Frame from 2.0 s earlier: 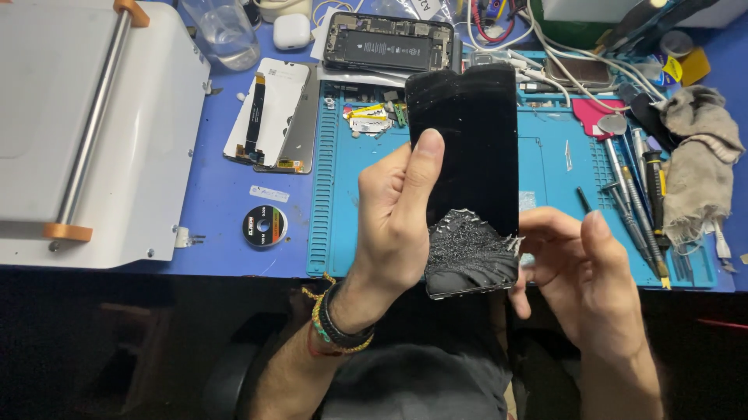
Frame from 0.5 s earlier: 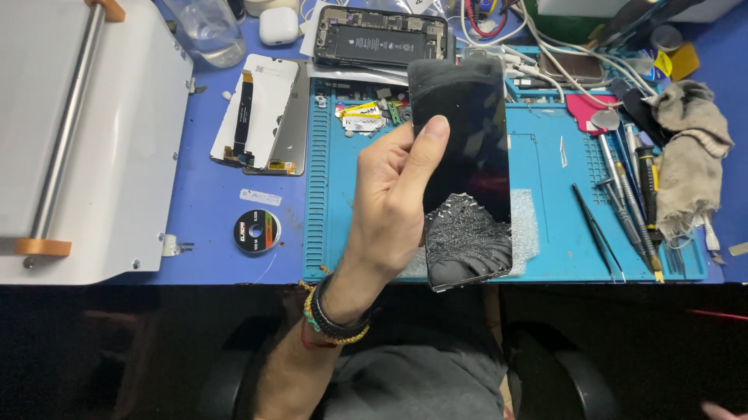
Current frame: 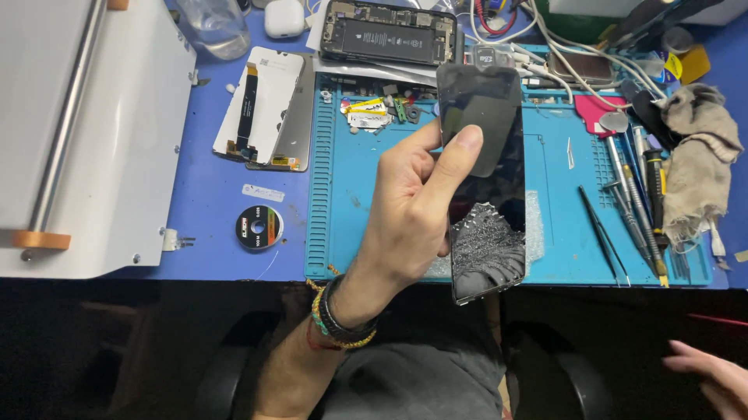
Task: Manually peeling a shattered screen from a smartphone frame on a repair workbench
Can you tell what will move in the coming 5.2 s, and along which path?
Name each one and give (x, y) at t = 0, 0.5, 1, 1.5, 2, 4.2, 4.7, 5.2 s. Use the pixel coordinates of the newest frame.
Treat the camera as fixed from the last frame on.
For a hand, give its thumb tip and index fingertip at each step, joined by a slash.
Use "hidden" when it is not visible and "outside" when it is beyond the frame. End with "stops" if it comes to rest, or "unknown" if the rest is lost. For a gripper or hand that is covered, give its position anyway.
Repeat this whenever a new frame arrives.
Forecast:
black phone screen with shattered patch: (484, 181) (521, 199) (566, 167) (492, 181) (487, 185) hidden (346, 195) (536, 157)
left hand: (474, 134)/(502, 126) (497, 167)/(526, 145) (536, 237)/(524, 236) (484, 199)/(436, 245) (488, 208)/(449, 249) unknown
right hand: (707, 387)/(666, 359) (553, 232)/(565, 225) (581, 225)/(584, 207) (540, 205)/(579, 158) (510, 228)/(521, 219) (446, 135)/(438, 130) (531, 211)/(511, 214) (551, 210)/(533, 217)

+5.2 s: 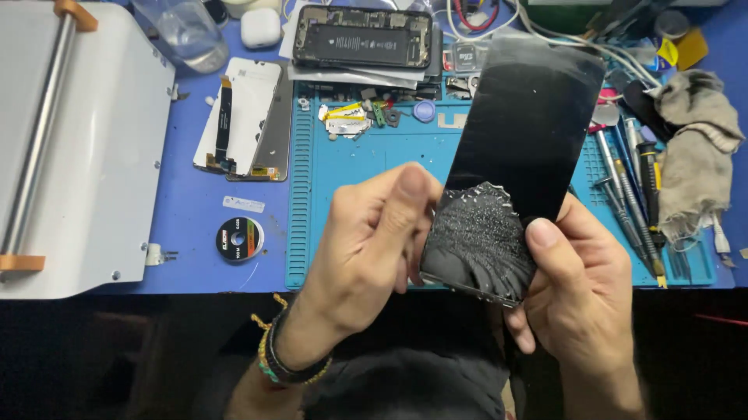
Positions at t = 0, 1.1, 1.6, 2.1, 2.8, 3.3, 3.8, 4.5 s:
black phone screen with shattered patch: (512, 170) (540, 192) (546, 201) (535, 192) (528, 192) (611, 227) (586, 200) (589, 208)
left hand: (429, 180)/(421, 239) (520, 228)/(521, 215) (520, 244)/(516, 209) (502, 237)/(486, 210) (512, 218)/(505, 193) (577, 285)/(538, 252) (544, 245)/(509, 235) (516, 250)/(508, 255)
right hand: (535, 226)/(517, 232) (549, 203)/(523, 227) (558, 214)/(529, 206) (551, 199)/(529, 215) (542, 198)/(521, 218) (631, 248)/(607, 252) (603, 223)/(584, 247) (603, 226)/(585, 251)

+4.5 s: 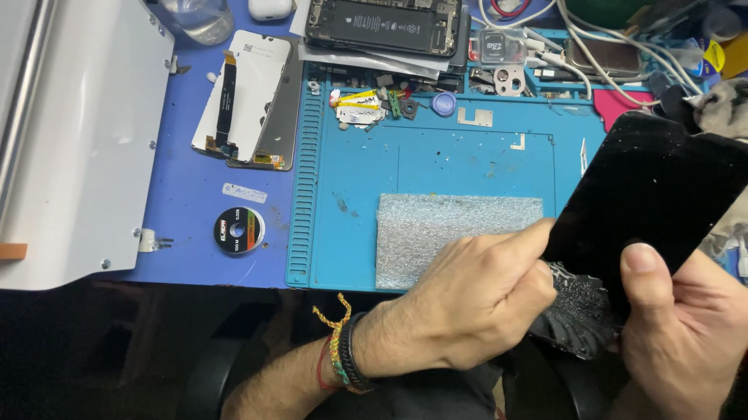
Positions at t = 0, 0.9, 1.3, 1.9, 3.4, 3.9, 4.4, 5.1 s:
black phone screen with shattered patch: (629, 230) (587, 189) (596, 186) (616, 193) (605, 203) (639, 216) (602, 201) (624, 218)
left hand: (551, 267)/(540, 270) (546, 225)/(494, 231) (532, 207)/(496, 241) (560, 221)/(500, 251) (513, 248)/(514, 267) (443, 334)/(455, 346) (218, 368)/(203, 318) (550, 261)/(505, 283)
right hand: (639, 248)/(614, 271) (600, 195)/(588, 233) (607, 188)/(582, 202) (629, 207)/(626, 262) (658, 201)/(643, 244) (672, 225)/(648, 256) (634, 212)/(609, 223) (630, 233)/(607, 249)

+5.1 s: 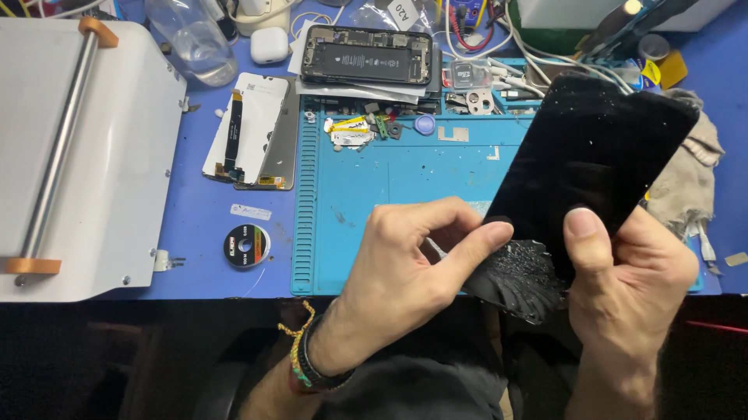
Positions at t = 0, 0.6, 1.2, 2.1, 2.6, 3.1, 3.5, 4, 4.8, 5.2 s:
black phone screen with shattered patch: (569, 196) (573, 175) (576, 171) (609, 200) (576, 184) (562, 169) (561, 174) (555, 177) (530, 175) (523, 178)
left hand: (509, 232)/(476, 256) (510, 195)/(497, 220) (513, 189)/(504, 202) (412, 288)/(420, 301) (169, 337)/(186, 363) (286, 363)/(304, 337) (545, 248)/(505, 192) (540, 217)/(546, 176) (549, 215)/(539, 175) (515, 217)/(529, 172)
right hand: (580, 211)/(568, 231) (587, 184)/(572, 190) (590, 179)/(576, 183) (625, 204)/(614, 183) (601, 183)/(584, 165) (592, 167)/(574, 136) (574, 192)/(554, 177) (573, 185)/(542, 189) (553, 179)/(544, 225) (546, 177)/(522, 206)

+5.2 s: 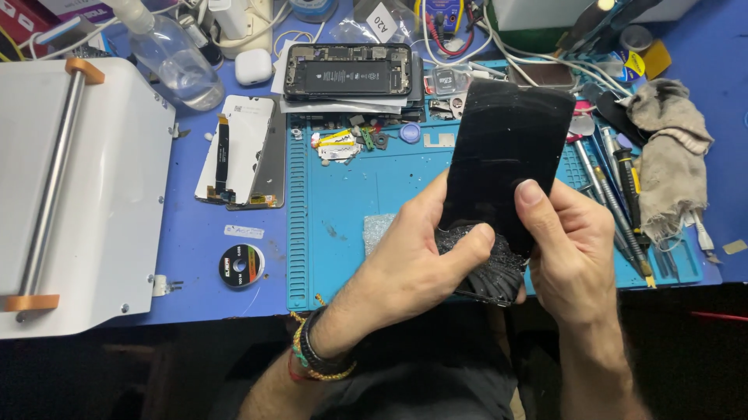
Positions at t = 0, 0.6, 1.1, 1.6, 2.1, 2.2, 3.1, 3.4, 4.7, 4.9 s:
black phone screen with shattered patch: (503, 189) (504, 190) (509, 190) (506, 194) (503, 194) (504, 194) (514, 191) (518, 186) (515, 194) (514, 197)
left hand: (495, 230)/(508, 183) (513, 234)/(513, 181) (492, 223)/(511, 165) (489, 223)/(508, 169) (472, 229)/(500, 167) (490, 230)/(504, 183) (482, 245)/(497, 178) (502, 231)/(505, 176) (484, 249)/(488, 233) (480, 249)/(489, 214)
right hand: (526, 187)/(506, 215) (531, 191)/(513, 215) (531, 187)/(505, 209) (531, 186)/(501, 187) (527, 189)/(503, 195) (529, 193)/(505, 189) (538, 187)/(525, 211) (538, 183)/(522, 193) (542, 183)/(569, 240) (541, 190)/(543, 229)

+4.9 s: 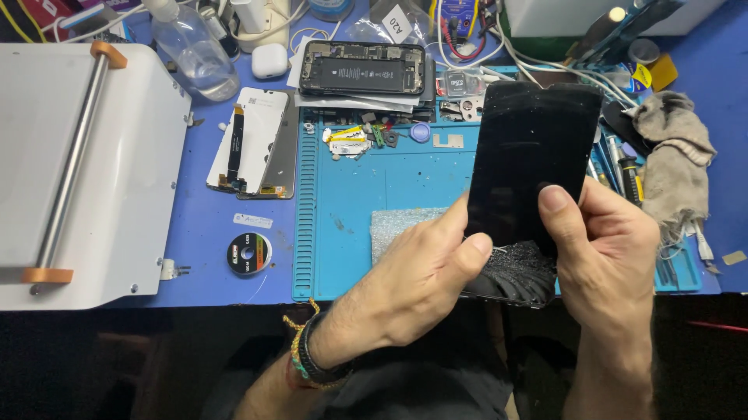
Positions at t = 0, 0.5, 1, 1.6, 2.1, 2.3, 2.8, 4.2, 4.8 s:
black phone screen with shattered patch: (526, 192) (539, 186) (544, 181) (553, 178) (558, 179) (552, 179) (541, 184) (550, 179) (555, 185)
left hand: (492, 239)/(500, 209) (490, 232)/(470, 243) (505, 227)/(475, 228) (519, 226)/(458, 247) (486, 226)/(479, 235) (521, 232)/(467, 246) (496, 232)/(478, 241) (502, 233)/(462, 247) (453, 225)/(470, 242)
right hand: (552, 188)/(552, 227) (564, 181)/(563, 223) (569, 178)/(571, 223) (575, 176)/(578, 226) (581, 181)/(602, 242) (576, 178)/(580, 223) (564, 181)/(552, 208) (575, 176)/(561, 208) (583, 178)/(588, 228)

